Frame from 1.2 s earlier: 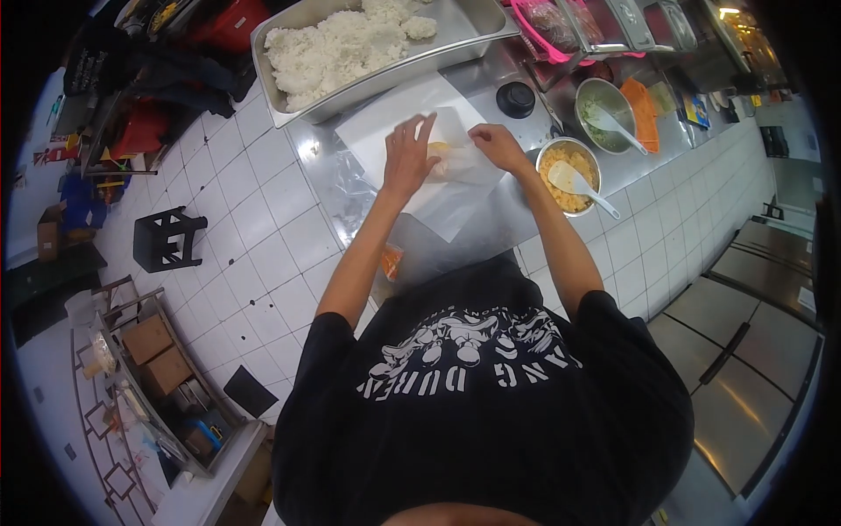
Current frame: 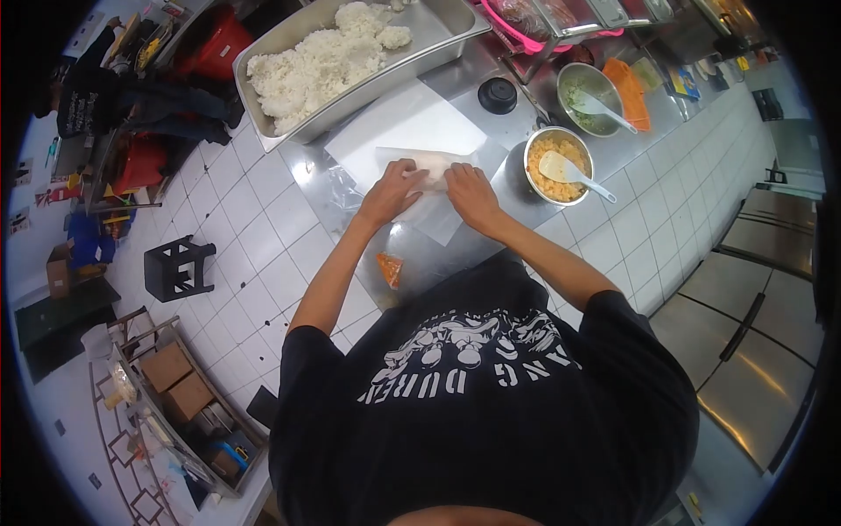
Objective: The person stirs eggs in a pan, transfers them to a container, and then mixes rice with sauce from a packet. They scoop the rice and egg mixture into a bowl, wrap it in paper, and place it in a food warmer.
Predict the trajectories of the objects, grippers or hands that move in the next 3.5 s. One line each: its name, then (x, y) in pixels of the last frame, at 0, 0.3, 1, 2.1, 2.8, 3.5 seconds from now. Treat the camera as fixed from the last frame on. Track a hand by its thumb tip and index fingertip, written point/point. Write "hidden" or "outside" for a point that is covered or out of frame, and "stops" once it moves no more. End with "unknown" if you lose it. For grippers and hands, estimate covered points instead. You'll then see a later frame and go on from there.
paper-wrapped rice ball: (431, 170) (429, 165) (428, 167) (683, 217) (721, 159) (716, 75)
left hand: (419, 188)/(424, 174) (402, 181)/(405, 165) (411, 169)/(411, 165) (678, 244)/(687, 208) (725, 157)/(712, 147) (740, 106)/(733, 101)
right hand: (455, 189)/(451, 181) (454, 178)/(454, 175) (453, 168)/(452, 163) (694, 197)/(696, 209) (730, 164)/(721, 158) (716, 68)/(715, 64)

